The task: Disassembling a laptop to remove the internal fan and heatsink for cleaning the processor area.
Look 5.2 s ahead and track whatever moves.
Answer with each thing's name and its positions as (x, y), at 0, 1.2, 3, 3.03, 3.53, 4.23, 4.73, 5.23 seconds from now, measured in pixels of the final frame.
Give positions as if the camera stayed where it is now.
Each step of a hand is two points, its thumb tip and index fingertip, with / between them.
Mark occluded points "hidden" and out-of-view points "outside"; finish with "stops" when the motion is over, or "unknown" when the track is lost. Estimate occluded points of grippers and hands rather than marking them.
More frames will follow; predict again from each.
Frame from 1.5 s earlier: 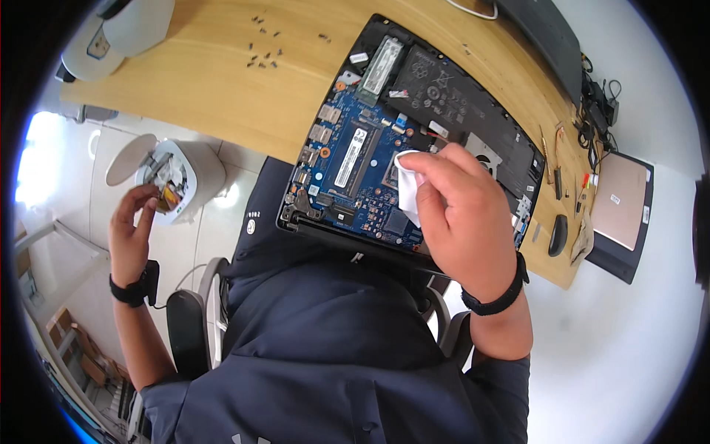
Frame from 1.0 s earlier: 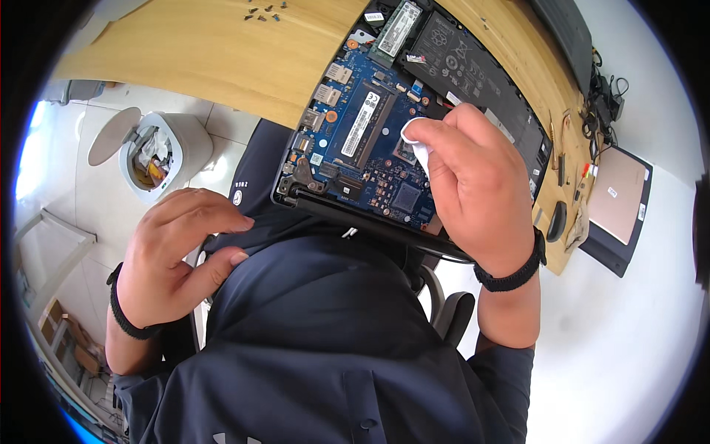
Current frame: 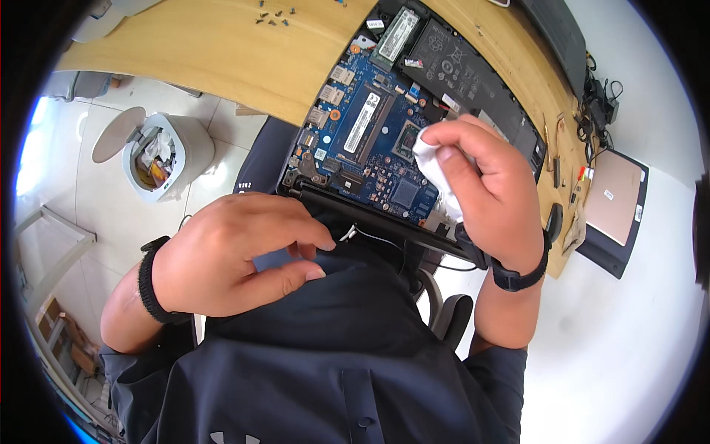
white cleaning wipe: (433, 169) (258, 295) (432, 172) (430, 169) (423, 167) (419, 160) (425, 162) (419, 177)
left hand: (307, 274)/(320, 246) (127, 167)/(133, 170) (158, 165)/(160, 157) (157, 163)/(160, 153) (212, 215)/(221, 182) (262, 230)/(263, 211) stops
right hand: (449, 150)/(428, 143) (265, 262)/(234, 230) (450, 168)/(436, 145) (449, 165)/(434, 143) (448, 173)/(425, 149) (442, 164)/(424, 141) (447, 164)/(428, 142) (443, 186)/(423, 157)

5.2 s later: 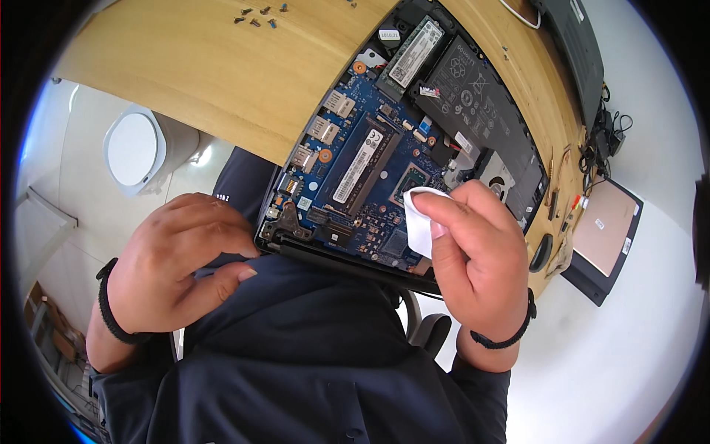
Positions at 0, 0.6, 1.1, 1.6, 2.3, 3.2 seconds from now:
white cleaning wipe: (417, 222) (411, 225) (420, 225) (469, 266) (398, 367) (330, 364)
right hand: (441, 232)/(425, 202) (429, 238)/(414, 199) (448, 231)/(427, 201) (498, 248)/(478, 218) (436, 336)/(409, 319) (375, 351)/(345, 321)

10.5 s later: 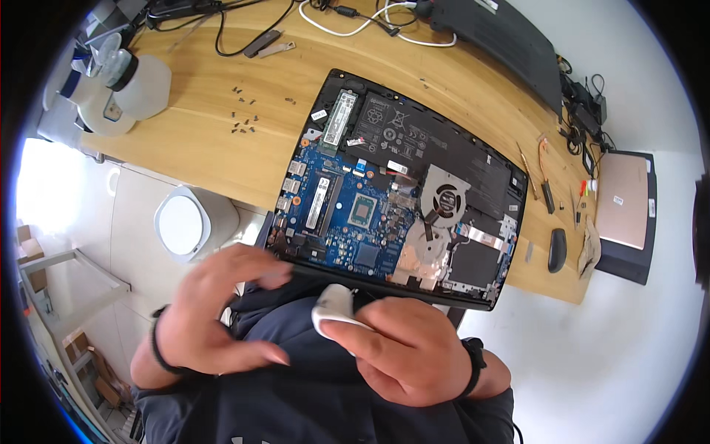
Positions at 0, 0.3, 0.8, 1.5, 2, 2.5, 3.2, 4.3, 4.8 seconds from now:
white cleaning wipe: (334, 309) (345, 339) (420, 334) (378, 235) (372, 233) (377, 235) (365, 261) (448, 331) (524, 273)
left hand: (297, 348)/(287, 278) (318, 326)/(321, 309) (404, 295)/(418, 275) (288, 297)/(290, 296) (244, 248)/(252, 264) (257, 242)/(261, 260) (212, 247)/(227, 262) (386, 340)/(387, 333) (303, 258)/(292, 202)
right hand: (361, 352)/(324, 315) (379, 345)/(375, 313) (473, 347)/(451, 324) (398, 241)/(381, 211) (392, 245)/(367, 218) (388, 249)/(366, 223) (377, 277)/(366, 254) (462, 329)/(453, 318) (541, 283)/(542, 250)

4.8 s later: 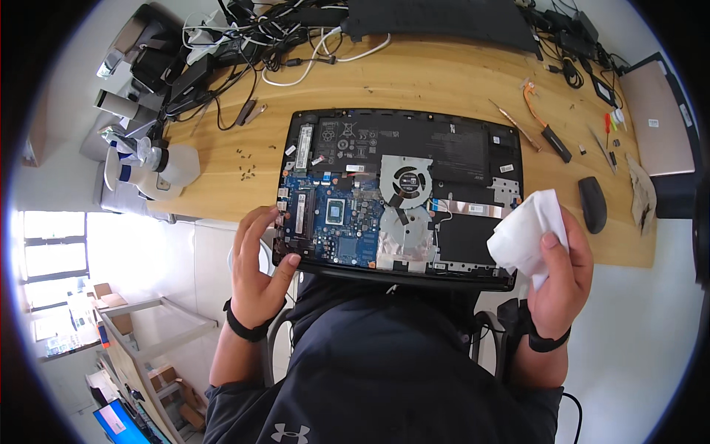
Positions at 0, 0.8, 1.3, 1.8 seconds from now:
white cleaning wipe: (527, 235) (415, 228) (414, 240) (431, 228)
left hand: (297, 253)/(278, 212) (313, 275)/(276, 222) (314, 276)/(273, 221) unknown
right hand: (550, 242)/(545, 203) (423, 256)/(409, 222) (422, 275)/(404, 245) (439, 262)/(423, 229)

